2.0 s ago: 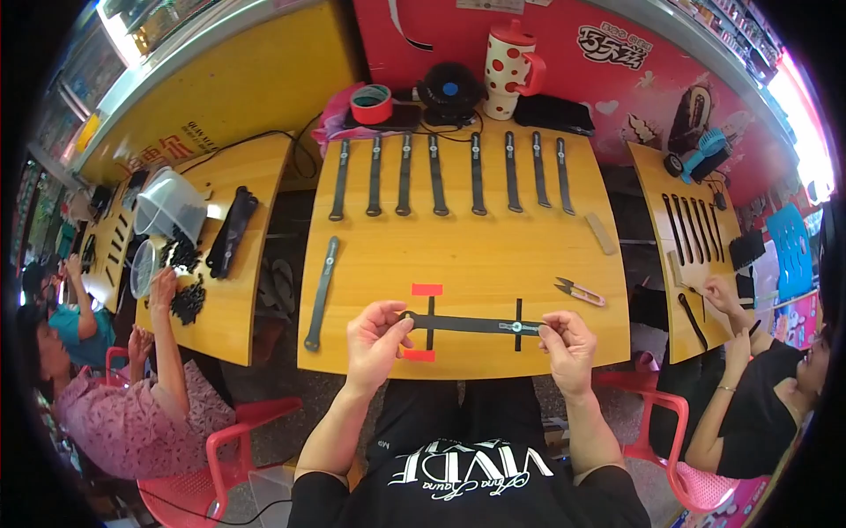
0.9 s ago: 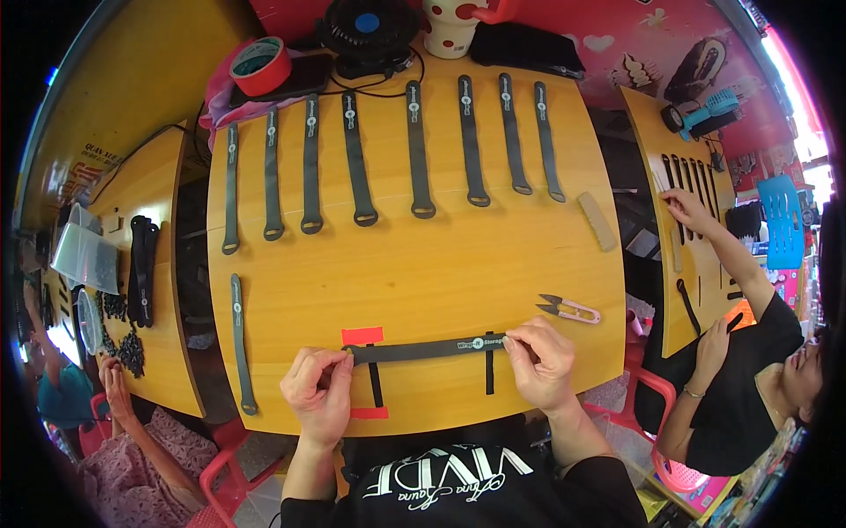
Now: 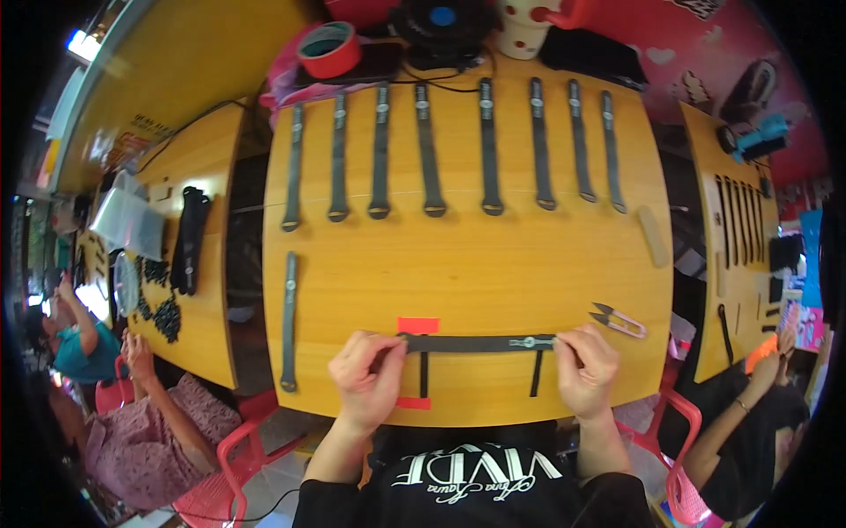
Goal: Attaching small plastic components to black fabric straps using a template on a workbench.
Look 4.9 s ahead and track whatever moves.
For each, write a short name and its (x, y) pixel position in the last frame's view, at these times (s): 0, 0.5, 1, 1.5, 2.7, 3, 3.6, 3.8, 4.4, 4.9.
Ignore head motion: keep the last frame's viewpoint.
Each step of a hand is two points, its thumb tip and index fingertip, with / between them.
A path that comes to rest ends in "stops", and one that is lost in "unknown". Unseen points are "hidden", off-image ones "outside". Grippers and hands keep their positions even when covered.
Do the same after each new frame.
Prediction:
black fabric strap with white logo: (288, 322) (288, 322) (288, 322) (288, 322) (288, 322) (288, 322) (288, 322) (293, 299) (473, 503) (492, 431)
right hand: (562, 341)/(562, 341) (561, 339)/(561, 338) (561, 339)/(561, 339) (558, 338)/(559, 337) (554, 321)/(555, 324) (552, 308)/(553, 306) (558, 304)/(557, 302) (570, 300)/(569, 298) (500, 480)/(495, 467) (563, 408)/(564, 405)

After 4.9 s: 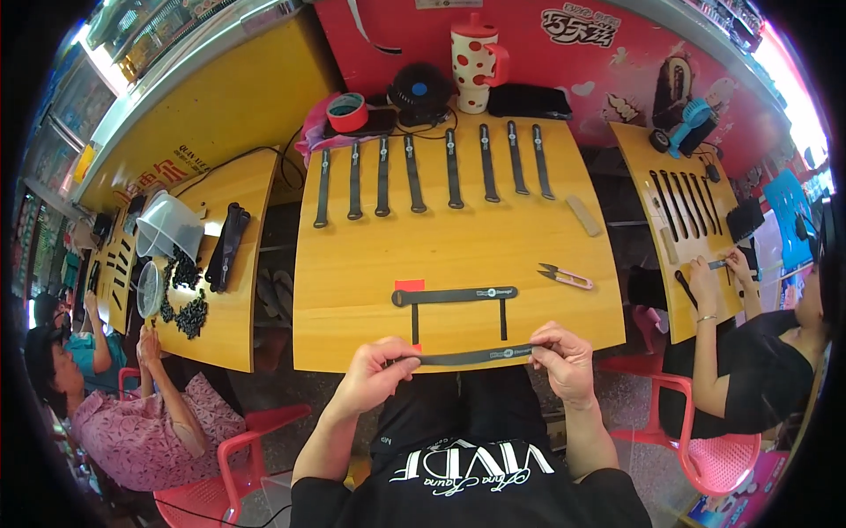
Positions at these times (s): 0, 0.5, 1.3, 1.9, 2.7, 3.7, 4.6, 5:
black fabric strap with white logo: (472, 358) (457, 309) stops
left hand: (416, 363)/(421, 362) (399, 317)/(398, 305) (393, 318)/(388, 304) (392, 318)/(387, 304) (392, 317)/(386, 305) (405, 316)/(397, 307) (397, 321)/(389, 308) (393, 319)/(384, 306)
right hand: (535, 351)/(533, 343) (524, 319)/(525, 310) (523, 315)/(529, 312) (526, 317)/(531, 314) stops

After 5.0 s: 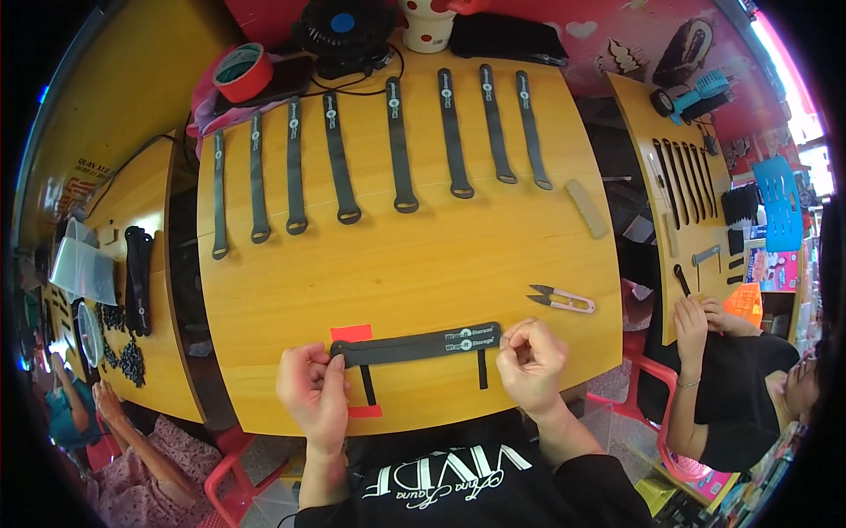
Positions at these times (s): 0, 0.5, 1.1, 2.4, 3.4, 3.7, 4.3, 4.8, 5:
black fabric strap with white logo: (219, 194) (219, 194) (219, 194) (219, 194) (153, 384) (462, 492) (434, 402) (421, 375) (418, 368)
left hand: (336, 361)/(322, 350) (334, 362)/(320, 354) (335, 354)/(322, 349) (347, 349)/(328, 314) (185, 387)/(193, 391) (395, 487)/(397, 484) (356, 393)/(361, 388) (341, 373)/(334, 366) (338, 371)/(330, 366)
right hand: (510, 344)/(516, 346) (504, 340)/(517, 349) (500, 333)/(511, 341) (502, 300)/(520, 274) (439, 414)/(432, 402) (508, 452)/(504, 434) (519, 381)/(519, 374) (512, 355)/(509, 346) (507, 346)/(515, 343)

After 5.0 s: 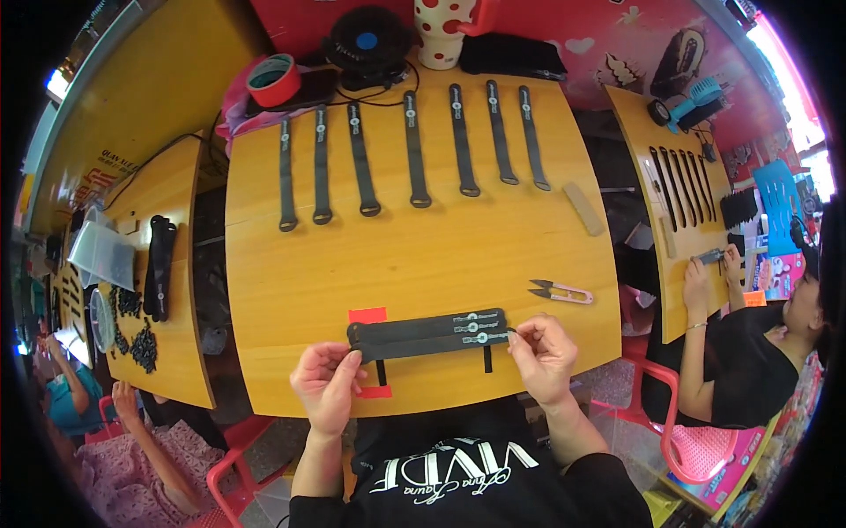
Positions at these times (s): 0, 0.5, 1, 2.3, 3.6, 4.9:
black fabric strap with white logo: (286, 173) (286, 173) (286, 173) (286, 173) (286, 173) (268, 184)
left hand: (355, 354)/(347, 349) (351, 352)/(343, 349) (351, 353)/(343, 350) (362, 348)/(356, 348) (353, 343)/(350, 348) (286, 210)/(269, 212)
right hand: (514, 335)/(521, 331) (509, 334)/(514, 336) (512, 333)/(516, 336) (518, 327)/(522, 334) (509, 328)/(512, 331) (513, 310)/(520, 316)

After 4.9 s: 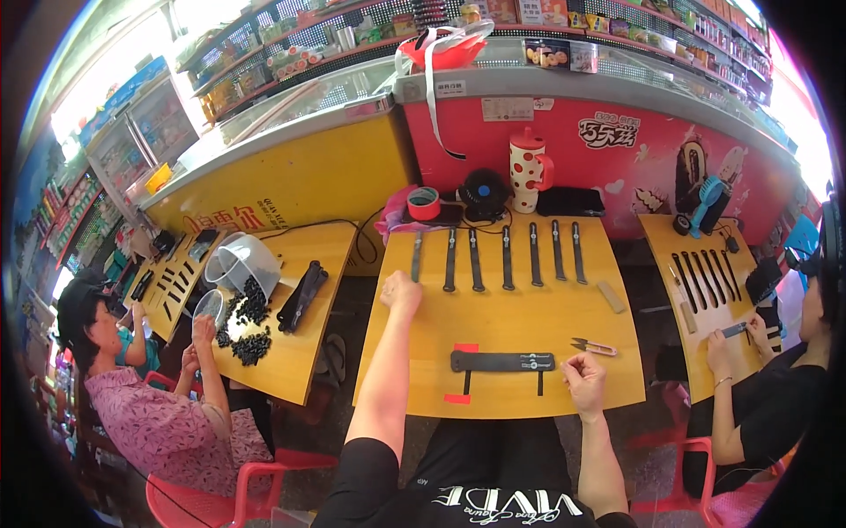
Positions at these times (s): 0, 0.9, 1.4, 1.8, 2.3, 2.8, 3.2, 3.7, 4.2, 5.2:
black fabric strap with white logo: (416, 261) (527, 422) (514, 383) (509, 367) stops
left hand: (419, 286)/(406, 284) (474, 429)/(473, 422) (462, 388)/(460, 380) (452, 378)/(452, 373) (447, 380)/(444, 376) (448, 379)/(445, 375) (447, 380)/(444, 377) (449, 378)/(446, 376) stops
right hand: (564, 363)/(568, 367) (556, 413)/(558, 409) (568, 395)/(569, 389) (564, 384)/(567, 376) (560, 382)/(566, 374) (560, 381)/(566, 373) (559, 381)/(565, 372) (559, 380)/(565, 372) (568, 382)/(572, 375) (566, 383)/(571, 376)

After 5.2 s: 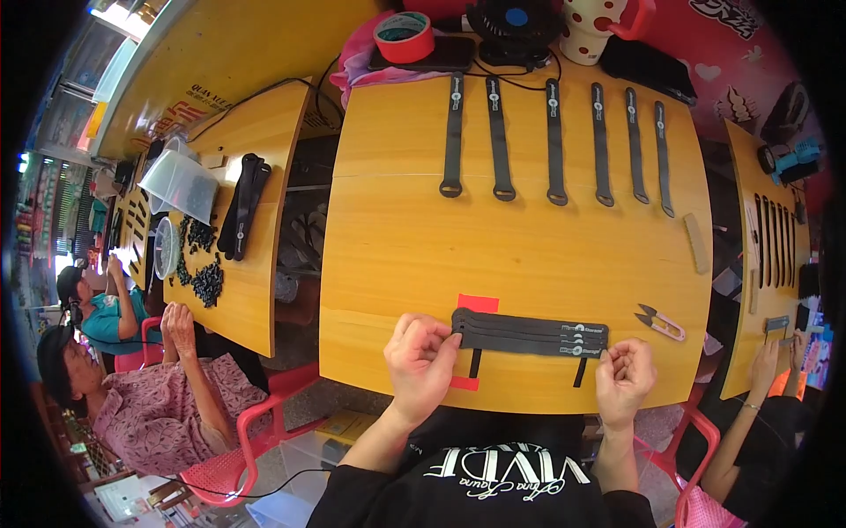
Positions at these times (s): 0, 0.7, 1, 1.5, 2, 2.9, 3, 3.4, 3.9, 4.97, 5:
black fabric strap with white logo: (453, 136) (453, 136) (453, 136) (453, 136) (349, 184) (550, 428) (547, 410) (542, 369) (532, 358) stops
left hand: (451, 335)/(446, 335) (436, 323)/(441, 315) (494, 363)/(471, 311) (451, 185)/(422, 185) (359, 208)/(345, 216) (476, 400)/(472, 392) (470, 386)/(469, 377) (466, 357)/(464, 342) (451, 344)/(448, 339) (441, 341)/(439, 337) (441, 341)/(439, 337)
right hand: (605, 354)/(615, 351) (605, 329)/(612, 327) (597, 318)/(609, 319) (615, 315)/(620, 315) (616, 320)/(618, 322) (594, 421)/(604, 414) (597, 406)/(605, 398) (608, 369)/(610, 358) (602, 364)/(606, 354) (596, 359)/(606, 352) (596, 359)/(606, 353)

